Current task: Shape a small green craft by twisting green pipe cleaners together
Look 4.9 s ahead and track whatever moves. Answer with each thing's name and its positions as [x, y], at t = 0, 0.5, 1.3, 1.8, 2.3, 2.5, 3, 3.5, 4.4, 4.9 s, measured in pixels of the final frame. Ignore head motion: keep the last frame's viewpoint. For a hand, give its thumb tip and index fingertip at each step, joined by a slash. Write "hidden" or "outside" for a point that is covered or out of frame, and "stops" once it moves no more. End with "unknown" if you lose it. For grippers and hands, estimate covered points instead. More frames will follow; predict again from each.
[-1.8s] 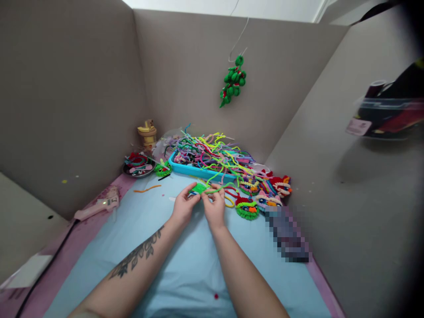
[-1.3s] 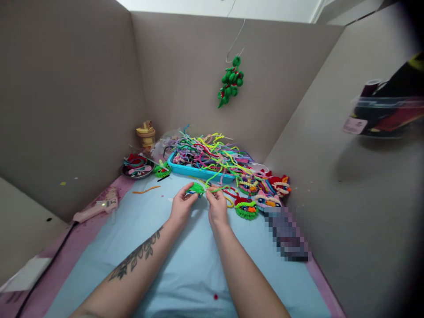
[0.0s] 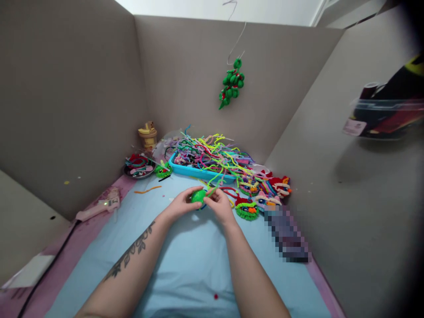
small green pipe cleaner craft: [199, 198] [195, 195] [193, 193] [194, 194] [194, 196] [197, 199] [197, 199] [192, 191] [199, 200] [198, 206]
left hand: [201, 204]/[203, 188] [200, 202]/[199, 185] [199, 196]/[193, 188] [200, 197]/[194, 188] [199, 198]/[196, 189] [203, 203]/[201, 193] [203, 205]/[201, 192] [199, 196]/[191, 188] [198, 195]/[199, 193] [200, 197]/[199, 200]
right hand: [204, 198]/[208, 195] [205, 196]/[209, 186] [201, 196]/[207, 193] [202, 196]/[208, 193] [204, 195]/[204, 191] [203, 197]/[204, 196] [206, 194]/[206, 191] [201, 197]/[205, 190] [206, 199]/[207, 191] [203, 197]/[204, 201]

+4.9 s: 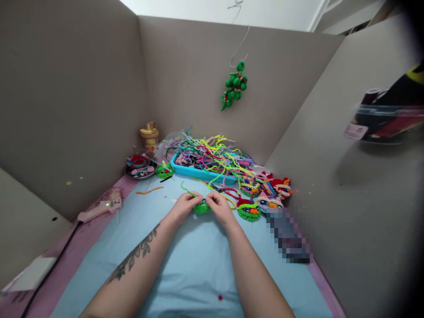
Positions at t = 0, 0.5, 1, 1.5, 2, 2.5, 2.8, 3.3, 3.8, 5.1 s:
small green pipe cleaner craft: [201, 207] [204, 206] [205, 201] [199, 197] [201, 199] [199, 193] [199, 191] [201, 197] [197, 196] [197, 193]
left hand: [204, 198]/[202, 201] [203, 197]/[201, 199] [205, 205]/[201, 194] [204, 201]/[199, 190] [200, 192]/[199, 192] [202, 193]/[199, 185] [205, 196]/[198, 181] [204, 207]/[201, 184] [204, 204]/[197, 183] [203, 196]/[197, 186]
right hand: [206, 198]/[207, 202] [208, 196]/[210, 200] [213, 196]/[213, 190] [207, 199]/[211, 193] [206, 197]/[213, 192] [206, 197]/[209, 195] [204, 199]/[206, 195] [215, 196]/[210, 187] [209, 199]/[204, 195] [201, 202]/[200, 190]

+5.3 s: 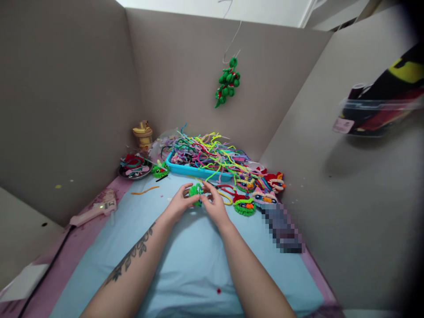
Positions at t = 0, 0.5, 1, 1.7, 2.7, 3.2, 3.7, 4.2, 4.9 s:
small green pipe cleaner craft: [196, 193] [189, 187] [195, 191] [195, 193] [200, 200] [197, 192] stops
left hand: [201, 195]/[195, 184] [193, 188]/[187, 180] [200, 197]/[194, 182] [202, 201]/[197, 184] [205, 207]/[207, 191] [203, 201]/[198, 183] [201, 201]/[200, 184] [200, 199]/[202, 186] [200, 199]/[200, 188]
right hand: [201, 195]/[201, 185] [198, 202]/[200, 205] [205, 194]/[204, 194] [203, 196]/[201, 196] [206, 192]/[207, 192] [202, 194]/[202, 199] [202, 193]/[202, 194] [202, 193]/[202, 197] [200, 195]/[200, 197]

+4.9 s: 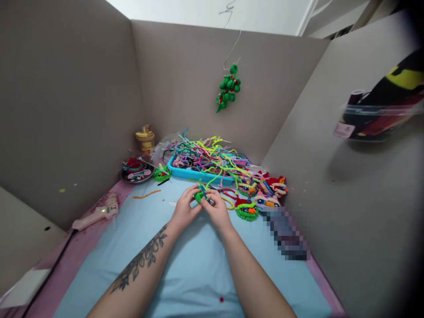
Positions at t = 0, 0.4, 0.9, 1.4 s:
left hand: [202, 203]/[202, 192] [206, 207]/[200, 192] [209, 214]/[204, 194] [207, 214]/[204, 196]
right hand: [201, 199]/[202, 201] [207, 196]/[202, 199] [210, 198]/[205, 195] [209, 199]/[204, 197]

